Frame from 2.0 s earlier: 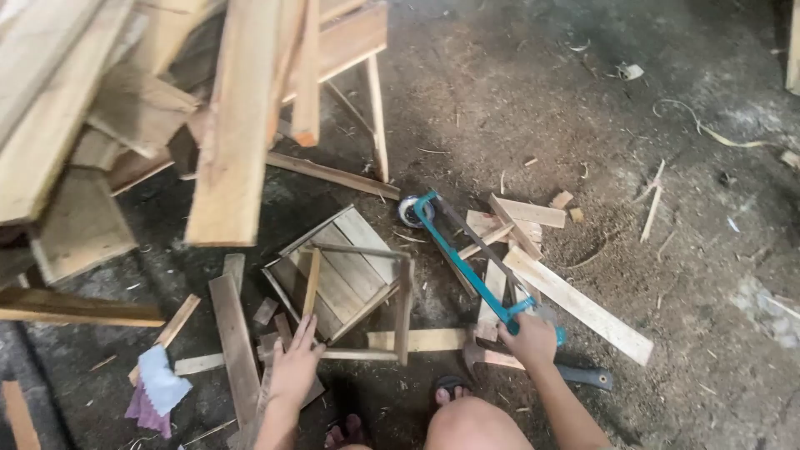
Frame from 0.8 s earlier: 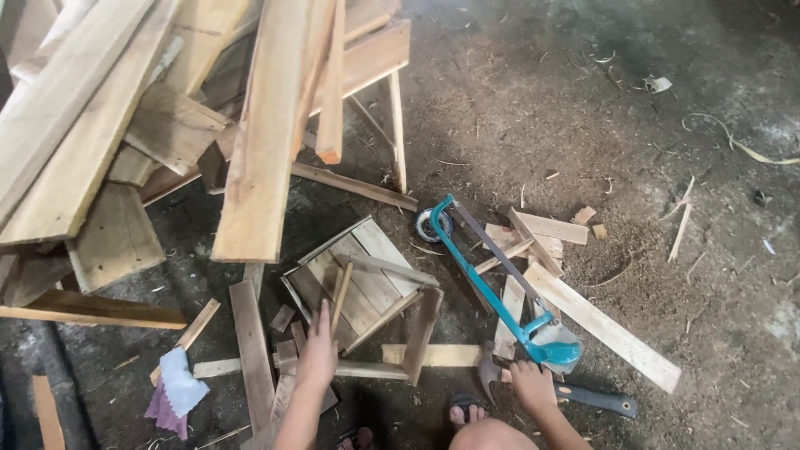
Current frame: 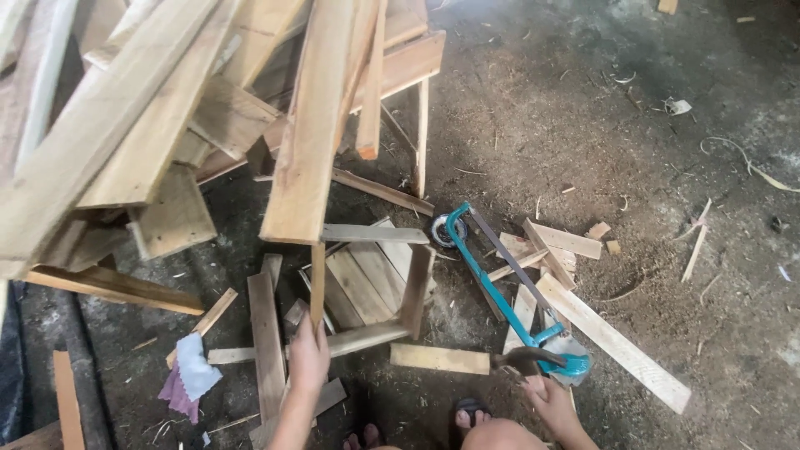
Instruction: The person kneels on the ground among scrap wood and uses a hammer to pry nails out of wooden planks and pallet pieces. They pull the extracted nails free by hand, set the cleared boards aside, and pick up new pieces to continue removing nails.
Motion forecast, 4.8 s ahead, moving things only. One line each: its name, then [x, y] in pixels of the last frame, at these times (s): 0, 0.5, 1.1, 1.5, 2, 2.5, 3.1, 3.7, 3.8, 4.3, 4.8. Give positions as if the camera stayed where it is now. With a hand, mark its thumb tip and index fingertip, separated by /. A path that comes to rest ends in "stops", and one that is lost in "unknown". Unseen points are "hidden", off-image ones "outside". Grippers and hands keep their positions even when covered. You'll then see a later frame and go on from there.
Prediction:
claw hammer: [540, 380] [538, 382] [542, 376] [537, 377] [538, 377] [535, 380] [530, 378] [529, 375] [527, 374] stops
nailed wooden slat frame: [366, 297] [375, 294] [357, 314] [349, 309] [347, 313] [352, 309] [359, 294] stops
short gray wooden slat: [372, 234] [390, 234] [352, 287] [339, 280] [336, 283] [351, 282] [357, 266] [363, 265] [361, 260] [364, 260] [360, 267]
left hand: [320, 328]/[311, 310] [325, 321]/[316, 304] [325, 348]/[301, 341] [313, 324]/[301, 316] [318, 316]/[296, 310] [315, 318]/[297, 298] [338, 299]/[283, 273] [343, 308]/[307, 264] [331, 303]/[311, 268] [334, 300]/[315, 269] [338, 319]/[305, 282]
right hand: [527, 390]/[533, 385] [524, 393]/[526, 395] [528, 383]/[527, 389] [525, 385]/[523, 390] [525, 385]/[523, 391] [523, 388]/[522, 392] [519, 389]/[520, 391] [518, 385]/[518, 386] [518, 384]/[517, 385] [516, 387]/[516, 388] [522, 380]/[516, 380]

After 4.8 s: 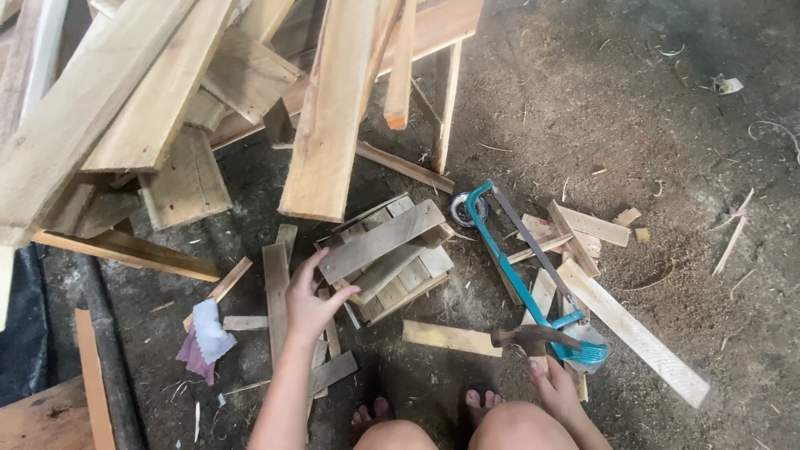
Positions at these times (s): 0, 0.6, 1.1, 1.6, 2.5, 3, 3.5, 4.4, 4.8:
claw hammer: [539, 356] [516, 346] [411, 258] [369, 264] [370, 273] [381, 282] [374, 275] [437, 257] [508, 274]
short gray wooden slat: [381, 241] [386, 243] [384, 238] [393, 234] [401, 239] [399, 243] [404, 241] [399, 242] [392, 234]
left hand: [356, 292]/[325, 253] [364, 294]/[328, 249] [363, 283]/[325, 254] [364, 285]/[331, 262] [368, 285]/[332, 263] [364, 286]/[337, 257] [371, 287]/[336, 261] [371, 285]/[333, 240] [357, 268]/[339, 241]
right hand: [536, 366]/[530, 366] [512, 356]/[505, 361] [413, 279]/[419, 270] [372, 283]/[394, 282] [380, 290]/[391, 275] [372, 293]/[386, 293] [383, 294]/[397, 273] [429, 279]/[445, 276] [498, 294]/[498, 290]

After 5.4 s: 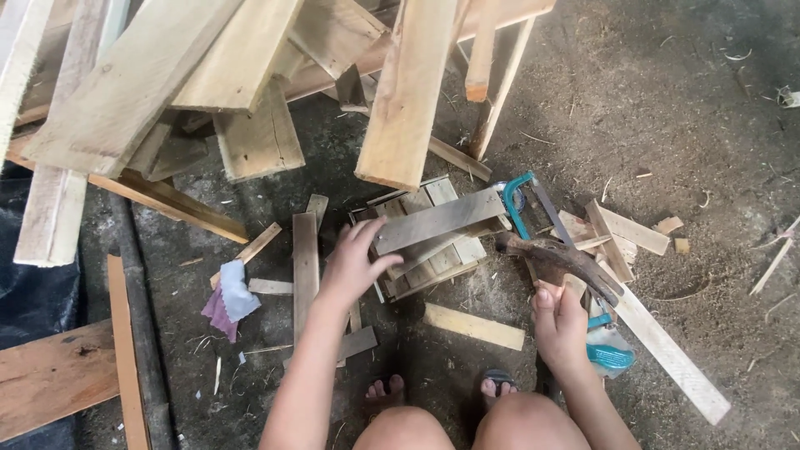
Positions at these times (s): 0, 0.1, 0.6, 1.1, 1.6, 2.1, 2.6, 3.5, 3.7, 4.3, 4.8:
claw hammer: [552, 273] [550, 272] [513, 269] [435, 231] [423, 226] [447, 218] [463, 229] [441, 233] [425, 229] [418, 225] [414, 218]
nailed wooden slat frame: [431, 247] [430, 247] [422, 245] [418, 249] [421, 247] [417, 245] [414, 241] [431, 245] stops
short gray wooden slat: [439, 220] [440, 221] [431, 216] [438, 217] [440, 217] [428, 211] [388, 176] [445, 205] [448, 212] stops
left hand: [402, 261]/[384, 218] [407, 271]/[381, 213] [399, 263]/[343, 212] [396, 260]/[369, 218] [405, 265]/[375, 223] [395, 259]/[364, 203] [383, 225]/[355, 207] [407, 257]/[379, 218] [405, 262]/[381, 224] [402, 261]/[379, 224] [407, 267]/[381, 226]
right hand: [543, 293]/[541, 292] [538, 292]/[537, 293] [505, 288]/[509, 290] [414, 273]/[450, 258] [418, 262]/[448, 255] [439, 239]/[456, 237] [457, 250]/[474, 253] [440, 254]/[459, 246] [433, 252]/[452, 237] [426, 248]/[446, 237] [419, 238]/[436, 230]

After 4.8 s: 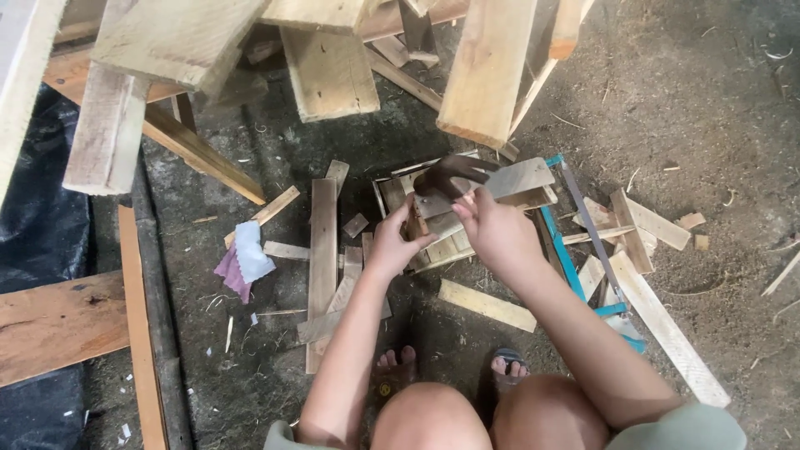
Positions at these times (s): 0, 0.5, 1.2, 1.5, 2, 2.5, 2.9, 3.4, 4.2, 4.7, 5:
claw hammer: [459, 185] [464, 202] [471, 202] [497, 210] [539, 309] [532, 322] [616, 308] stops
nailed wooden slat frame: [460, 219] [461, 219] [461, 220] [460, 222] [463, 219] [465, 220] [502, 226] [473, 267] [490, 331] [490, 342] [491, 341]
short gray wooden slat: [486, 188] [483, 185] [483, 188] [480, 190] [478, 190] [478, 196] [529, 200] [554, 266] [592, 346] [585, 360] [584, 361]
left hand: [438, 238]/[412, 196] [439, 235]/[408, 196] [438, 232]/[407, 199] [445, 233]/[410, 188] [417, 232]/[423, 203] [425, 244]/[408, 194] [477, 246]/[459, 195] [516, 284]/[542, 248] [534, 378]/[573, 325] [541, 387]/[562, 341] [551, 391]/[551, 326]
right hand: [458, 208]/[474, 202] [463, 224]/[482, 226] [473, 219]/[489, 229] [488, 235]/[504, 229] [531, 322]/[535, 325] [528, 326]/[535, 338] [517, 272]/[529, 235] [548, 284]/[546, 221] [573, 381]/[589, 297] [571, 392]/[583, 323] [569, 397]/[579, 341]

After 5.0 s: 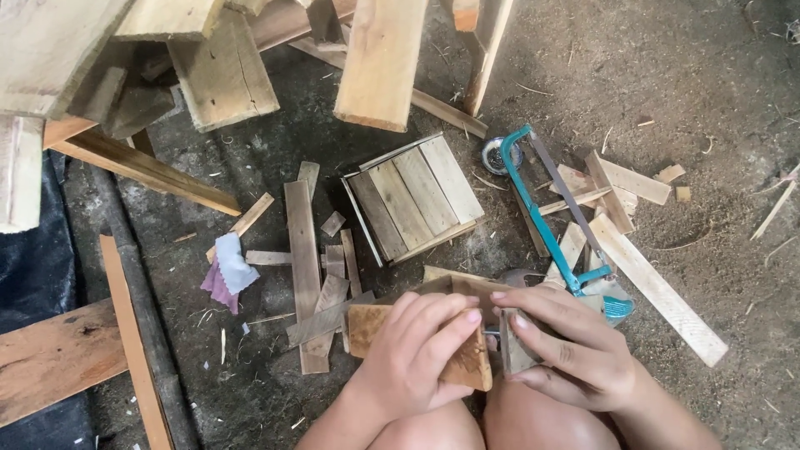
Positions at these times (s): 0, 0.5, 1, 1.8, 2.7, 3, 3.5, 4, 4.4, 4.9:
nailed wooden slat frame: [425, 333] [420, 328] [419, 332] [379, 311] [421, 242] [420, 232] [393, 242] stops
short gray wooden slat: [516, 342] [513, 352] [508, 358] [557, 337] [571, 272] [568, 267] [563, 267] [557, 268] [543, 278] [543, 279]
left hand: [490, 376]/[476, 312] [474, 364]/[452, 300] [473, 365]/[471, 313] [447, 312]/[445, 276] [393, 264]/[323, 245] [393, 257]/[352, 226] [346, 240]/[304, 215] [304, 250]/[285, 209] [290, 243]/[273, 220] [327, 239]/[316, 226]
right hand: [509, 380]/[508, 323] [520, 382]/[505, 340] [516, 391]/[490, 350] [555, 378]/[559, 323] [628, 248]/[605, 204] [609, 253]/[592, 216] [593, 257]/[589, 224] [582, 261]/[584, 229] [569, 281]/[579, 249] [574, 282]/[585, 252]

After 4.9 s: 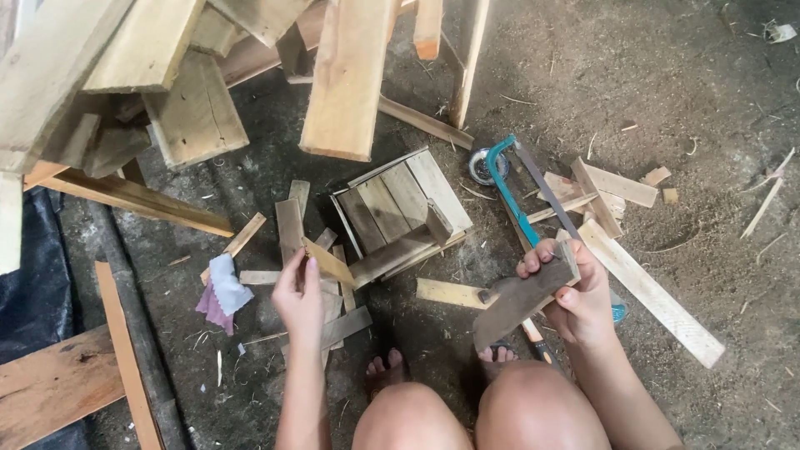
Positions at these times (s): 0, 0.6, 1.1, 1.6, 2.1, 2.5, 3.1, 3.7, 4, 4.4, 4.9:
nailed wooden slat frame: [379, 259] [381, 252] [381, 254] [385, 256] [383, 262] [380, 275] stops
short gray wooden slat: [526, 295] [525, 291] [537, 289] [538, 293] [528, 299] [523, 310] [468, 284] [459, 260] [466, 260] [466, 254] [426, 241]
left hand: [315, 262]/[304, 249] [408, 224]/[422, 203] [426, 212]/[439, 204] [302, 253]/[285, 235] [288, 262]/[282, 248] [418, 308]/[406, 258] [446, 324]/[445, 282] [431, 295]/[425, 262] [440, 297]/[433, 259] [443, 290]/[435, 258] [407, 277]/[406, 247]
right hand: [555, 298]/[567, 266] [546, 298]/[563, 268] [556, 296]/[574, 266] [561, 295]/[574, 264] [547, 303]/[562, 267] [543, 326]/[555, 277] [482, 310]/[506, 284] [487, 247]/[501, 241] [503, 237]/[531, 210] [503, 232]/[531, 194] [507, 251]/[533, 195]

